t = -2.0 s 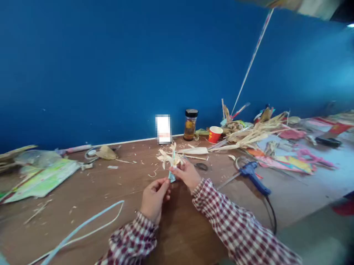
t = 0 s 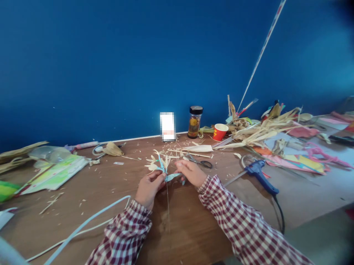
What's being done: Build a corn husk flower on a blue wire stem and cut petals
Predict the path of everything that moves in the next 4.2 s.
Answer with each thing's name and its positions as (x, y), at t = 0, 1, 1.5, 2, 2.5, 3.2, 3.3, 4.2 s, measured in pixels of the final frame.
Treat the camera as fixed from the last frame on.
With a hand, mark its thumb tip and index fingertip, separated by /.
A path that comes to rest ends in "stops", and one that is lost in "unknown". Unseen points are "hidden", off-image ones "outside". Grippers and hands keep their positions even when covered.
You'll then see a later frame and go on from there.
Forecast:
corn husk flower on blue-wrapped wire stem: (162, 166) (170, 166) (168, 165) (165, 161) (160, 165) (163, 167) (163, 167) (152, 163)
left hand: (168, 174)/(165, 174) (175, 173)/(172, 176) (170, 171)/(168, 173) (168, 166)/(166, 168) (169, 168)/(166, 172) (170, 172)/(167, 181) (169, 172)/(167, 180) (161, 164)/(160, 162)
right hand: (176, 167)/(173, 165) (175, 183)/(175, 176) (174, 181)/(174, 176) (170, 180)/(178, 185) (170, 179)/(174, 182) (177, 174)/(178, 177) (177, 174)/(178, 177) (156, 261)/(165, 230)

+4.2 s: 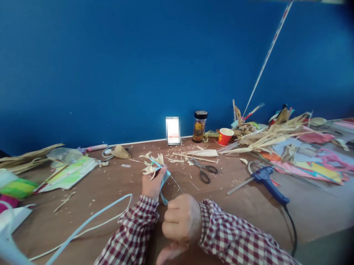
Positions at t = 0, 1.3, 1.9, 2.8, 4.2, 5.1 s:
corn husk flower on blue-wrapped wire stem: (158, 166) (178, 162) (182, 164) (188, 158) (184, 162) (172, 165)
left hand: (166, 167)/(165, 165) (181, 177)/(179, 176) (183, 180)/(180, 184) (164, 172)/(162, 163) (182, 174)/(183, 178) (179, 174)/(176, 178)
right hand: (160, 264)/(170, 234) (181, 172)/(180, 170) (181, 170)/(183, 175) (187, 163)/(187, 167) (182, 167)/(185, 173) (179, 176)/(181, 180)

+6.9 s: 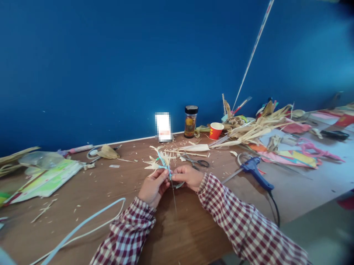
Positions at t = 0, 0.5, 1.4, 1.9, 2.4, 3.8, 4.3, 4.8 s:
left hand: (170, 171)/(168, 171) (173, 172)/(170, 168) (172, 173)/(170, 173) (171, 173)/(169, 167) (173, 175)/(171, 173) (165, 168)/(164, 168) (175, 174)/(177, 172) (175, 174)/(177, 175)
right hand: (170, 177)/(174, 179) (171, 176)/(173, 178) (171, 180)/(173, 182) (172, 175)/(173, 176) (172, 179)/(174, 180) (189, 150)/(186, 158) (173, 165)/(173, 167) (171, 168)/(175, 168)

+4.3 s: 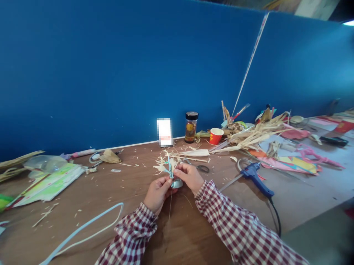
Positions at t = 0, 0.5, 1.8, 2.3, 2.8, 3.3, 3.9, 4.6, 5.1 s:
corn husk flower on blue-wrapped wire stem: (169, 166) (169, 167) (164, 165) (173, 170) (175, 172) (170, 167) stops
left hand: (175, 179)/(177, 177) (176, 179)/(177, 180) (170, 176)/(172, 172) (178, 183)/(180, 182) (180, 183)/(183, 180) (175, 178)/(178, 176) (171, 179)/(174, 180) stops
right hand: (173, 170)/(174, 172) (172, 173)/(175, 173) (172, 176)/(172, 169) (179, 165)/(178, 166) (176, 168)/(182, 166) (179, 164)/(181, 154) (171, 174)/(172, 170) (173, 173)/(168, 173) (185, 161)/(180, 158)

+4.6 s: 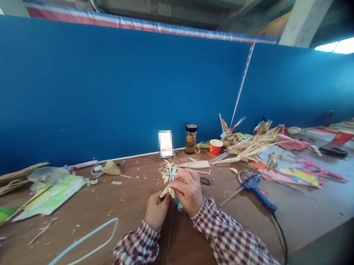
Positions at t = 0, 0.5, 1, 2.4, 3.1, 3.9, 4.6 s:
corn husk flower on blue-wrapped wire stem: (171, 181) (172, 181) (178, 185) (173, 180) (160, 179) (160, 179) (157, 179)
left hand: (176, 193)/(177, 192) (175, 192)/(177, 192) (181, 198)/(182, 200) (176, 192)/(177, 191) (166, 185)/(165, 180) (168, 186)/(165, 186) (163, 185)/(161, 187)
right hand: (174, 185)/(169, 185) (186, 173)/(181, 170) (180, 182)/(180, 178) (182, 173)/(179, 169) (172, 186)/(173, 182) (174, 184)/(176, 185) (178, 183)/(171, 180)

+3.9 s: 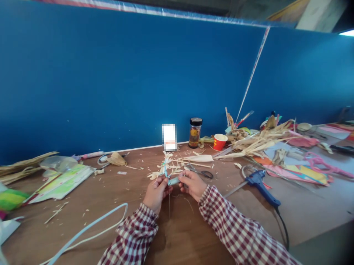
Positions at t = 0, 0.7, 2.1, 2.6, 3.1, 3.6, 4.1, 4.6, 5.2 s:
corn husk flower on blue-wrapped wire stem: (164, 171) (161, 170) (163, 168) (159, 167) (167, 170) (171, 171) (171, 172) (173, 171) (171, 172)
left hand: (171, 178)/(169, 178) (166, 176)/(164, 178) (169, 176)/(168, 176) (166, 175)/(164, 176) (172, 178)/(172, 176) (174, 181)/(175, 183) (174, 182)/(174, 187) (176, 180)/(176, 178) (176, 183)/(176, 183)
right hand: (178, 176)/(180, 177) (181, 175)/(175, 172) (187, 166)/(183, 161) (196, 160)/(203, 168) (173, 180)/(172, 178) (173, 183)/(179, 189) (174, 186)/(176, 190) (176, 182)/(179, 184) (175, 185)/(177, 187)

